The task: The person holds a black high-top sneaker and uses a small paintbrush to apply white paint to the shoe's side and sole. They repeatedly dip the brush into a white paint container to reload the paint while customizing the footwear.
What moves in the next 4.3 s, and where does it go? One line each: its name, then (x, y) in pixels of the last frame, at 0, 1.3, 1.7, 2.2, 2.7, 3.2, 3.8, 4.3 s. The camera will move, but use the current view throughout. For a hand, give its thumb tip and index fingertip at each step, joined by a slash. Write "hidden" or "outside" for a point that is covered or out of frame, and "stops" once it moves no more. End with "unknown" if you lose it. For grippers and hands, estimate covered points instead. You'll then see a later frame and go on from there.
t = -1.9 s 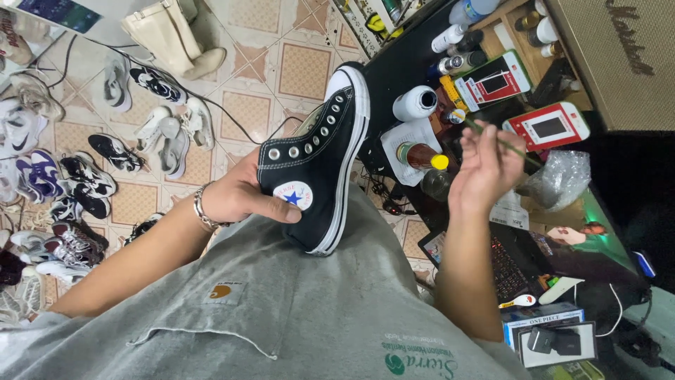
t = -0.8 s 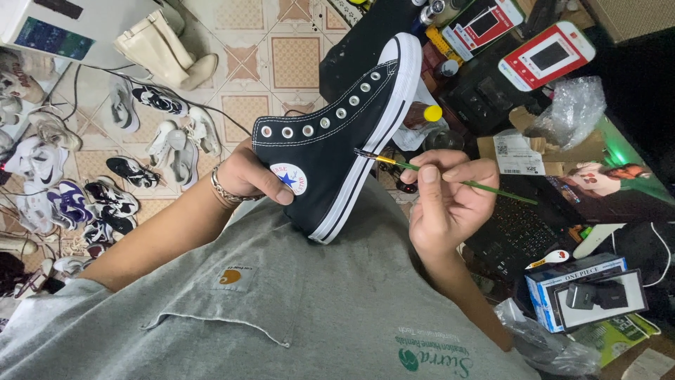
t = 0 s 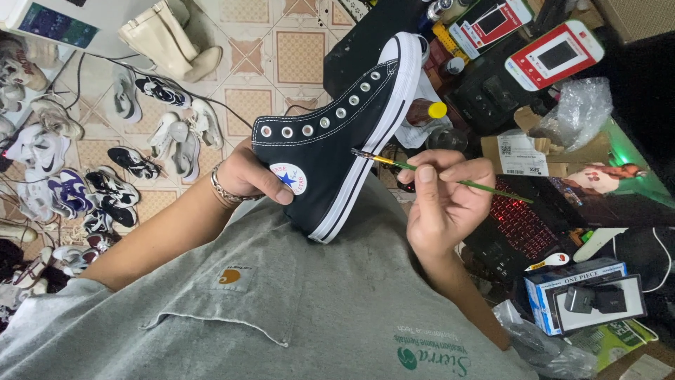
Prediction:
black high-top sneaker: (335, 148) (327, 139) (305, 132) (283, 116) (281, 97) (287, 110) (272, 116) (269, 114)
green-handled paintbrush: (443, 176) (443, 168) (482, 143) (487, 67) (485, 55) (486, 46) (440, 33) (479, 46)
left hand: (291, 198)/(322, 156) (288, 188)/(318, 146) (268, 176)/(297, 131) (248, 157)/(269, 113) (259, 168)/(271, 126) (284, 160)/(283, 133) (276, 138)/(275, 116) (277, 175)/(284, 120)
right hand: (426, 165)/(445, 177) (428, 155)/(445, 170) (468, 128)/(481, 136) (477, 57)/(487, 62) (475, 47)/(483, 49) (460, 41)/(476, 37) (422, 39)/(424, 36) (462, 39)/(471, 39)

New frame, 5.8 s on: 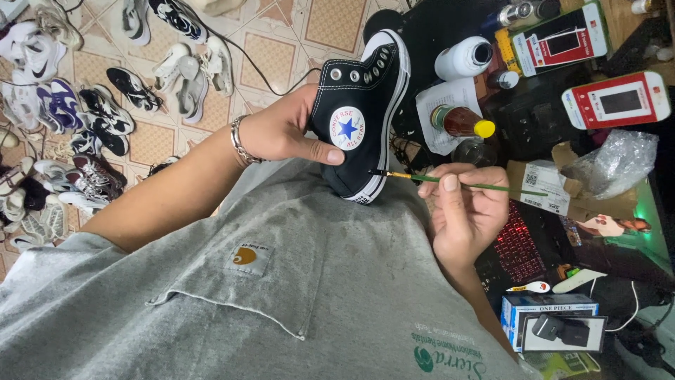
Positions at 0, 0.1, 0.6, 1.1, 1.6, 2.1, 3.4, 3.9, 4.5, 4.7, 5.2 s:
black high-top sneaker: (361, 116) (361, 116) (360, 117) (359, 112) (360, 111) (360, 111) (358, 113) (326, 86) (187, 8) (130, 7) (127, 41)
green-handled paintbrush: (460, 184) (462, 183) (461, 186) (460, 182) (458, 184) (461, 184) (451, 191) (524, 168) (590, 95) (583, 72) (570, 48)
left hand: (347, 159)/(372, 117) (346, 160)/(371, 117) (347, 162)/(370, 128) (345, 164)/(369, 129) (344, 167)/(369, 133) (343, 168)/(367, 136) (340, 170)/(363, 136) (301, 106)/(312, 78) (188, 69)/(170, 18) (147, 75)/(134, 26) (150, 81)/(133, 45)
right hand: (451, 176)/(464, 179) (452, 175)/(465, 178) (451, 178)/(464, 181) (452, 176)/(464, 179) (447, 177)/(461, 181) (451, 178)/(465, 181) (440, 185)/(454, 190) (525, 163)/(531, 174) (582, 79)/(572, 97) (577, 57)/(579, 68) (560, 35)/(573, 33)

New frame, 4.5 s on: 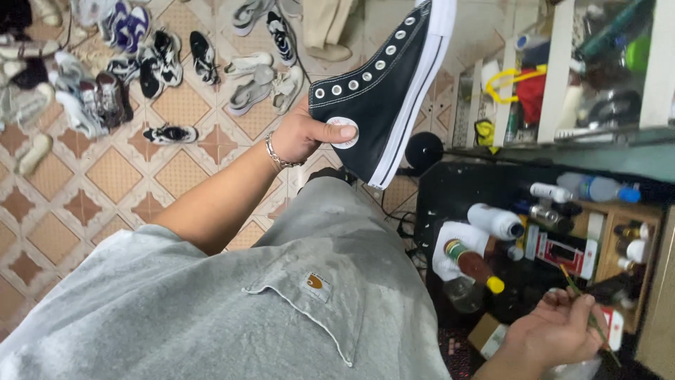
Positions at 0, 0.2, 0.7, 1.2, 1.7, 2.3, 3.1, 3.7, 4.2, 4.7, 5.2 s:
black high-top sneaker: (383, 100) (362, 86) (334, 95) (359, 133) (393, 144) (407, 164) (406, 194) (393, 208) (401, 206) (421, 213) (431, 225)
green-handled paintbrush: (589, 311) (589, 293) (588, 273) (587, 275) (577, 275) (580, 280) (575, 284) (550, 250) (552, 244) (564, 270) (603, 332)
left hand: (354, 133)/(362, 94) (337, 127)/(348, 92) (327, 126)/(331, 96) (343, 164)/(349, 123) (368, 184)/(383, 139) (372, 210)/(392, 173) (366, 226)/(384, 205) (327, 221)/(344, 224) (319, 219)/(350, 214) (364, 221)/(366, 234) (373, 238)/(367, 236)
right hand: (586, 297)/(576, 306) (588, 281)/(588, 288) (585, 260)/(595, 266) (580, 261)/(595, 273) (578, 269)/(585, 280) (579, 274)/(587, 284) (575, 281)/(586, 293) (534, 238)/(542, 240) (537, 236)/(547, 235) (557, 254)/(563, 261) (597, 320)/(606, 333)

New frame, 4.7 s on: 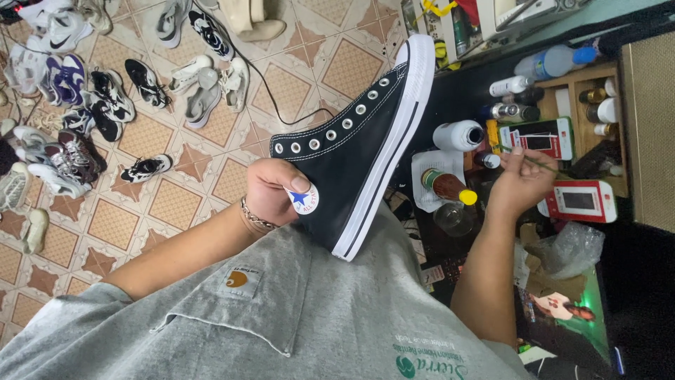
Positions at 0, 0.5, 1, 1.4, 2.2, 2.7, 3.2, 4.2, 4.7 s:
black high-top sneaker: (355, 153) (366, 161) (377, 166) (378, 168) (375, 168) (373, 170) stops
green-handled paintbrush: (533, 161) (551, 205) (504, 222) (497, 226) (494, 229) (492, 230) (489, 228) (489, 226) (493, 237)
left hand: (301, 181)/(307, 193) (311, 193)/(304, 194) (314, 201)/(336, 192) (316, 211)/(329, 199) (316, 224)/(314, 216) (311, 226)/(311, 218) (308, 220)/(322, 210) (308, 223)/(319, 212) (309, 228)/(310, 229)
right hand: (521, 149)/(529, 153) (543, 195)/(554, 205) (503, 215)/(523, 233) (494, 215)/(508, 236) (488, 218)/(507, 237) (488, 219)/(502, 239) (482, 216)/(497, 239) (485, 214)/(498, 237) (491, 223)/(504, 242)

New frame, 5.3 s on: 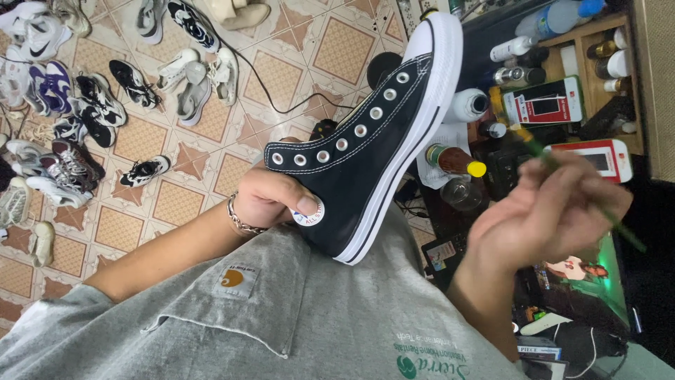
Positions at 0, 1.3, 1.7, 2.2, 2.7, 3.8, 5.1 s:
black high-top sneaker: (365, 148) (343, 156) (352, 159) (384, 155) (387, 158) (379, 162) (360, 148)
green-handled paintbrush: (572, 182) (530, 107) (544, 129) (575, 206) (521, 198) (517, 207) (561, 141)
left hand: (315, 214)/(311, 201) (273, 210)/(295, 190) (286, 207)/(304, 192) (329, 207)/(376, 160) (331, 221)/(329, 212) (321, 217)/(332, 205) (311, 179)/(312, 186)
right hand: (567, 168)/(580, 186) (513, 105)/(520, 100) (522, 115)/(534, 119) (570, 198)/(588, 213) (512, 188)/(532, 206) (512, 196)/(524, 214) (548, 129)/(564, 136)

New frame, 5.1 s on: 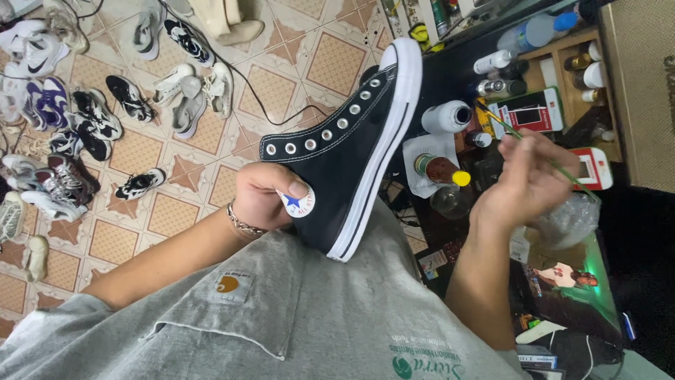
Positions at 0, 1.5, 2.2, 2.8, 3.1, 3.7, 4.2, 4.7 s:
black high-top sneaker: (345, 158) (338, 150) (362, 162) (359, 163) (359, 163) (360, 162) (345, 164) (329, 158)
green-handled paintbrush: (536, 150) (517, 148) (490, 203) (478, 193) (476, 192) (475, 194) (542, 145) (483, 116)
left hand: (297, 189)/(298, 196) (278, 183)/(301, 175) (309, 209)/(327, 198) (305, 214)/(324, 202) (304, 215)/(325, 197) (307, 216)/(324, 200) (296, 210)/(322, 177) (282, 212)/(299, 193)
right hand: (524, 138)/(538, 145) (508, 138)/(518, 142) (493, 198)/(505, 215) (476, 186)/(490, 203) (474, 182)/(489, 198) (471, 186)/(487, 204) (517, 126)/(534, 131) (466, 113)/(468, 114)

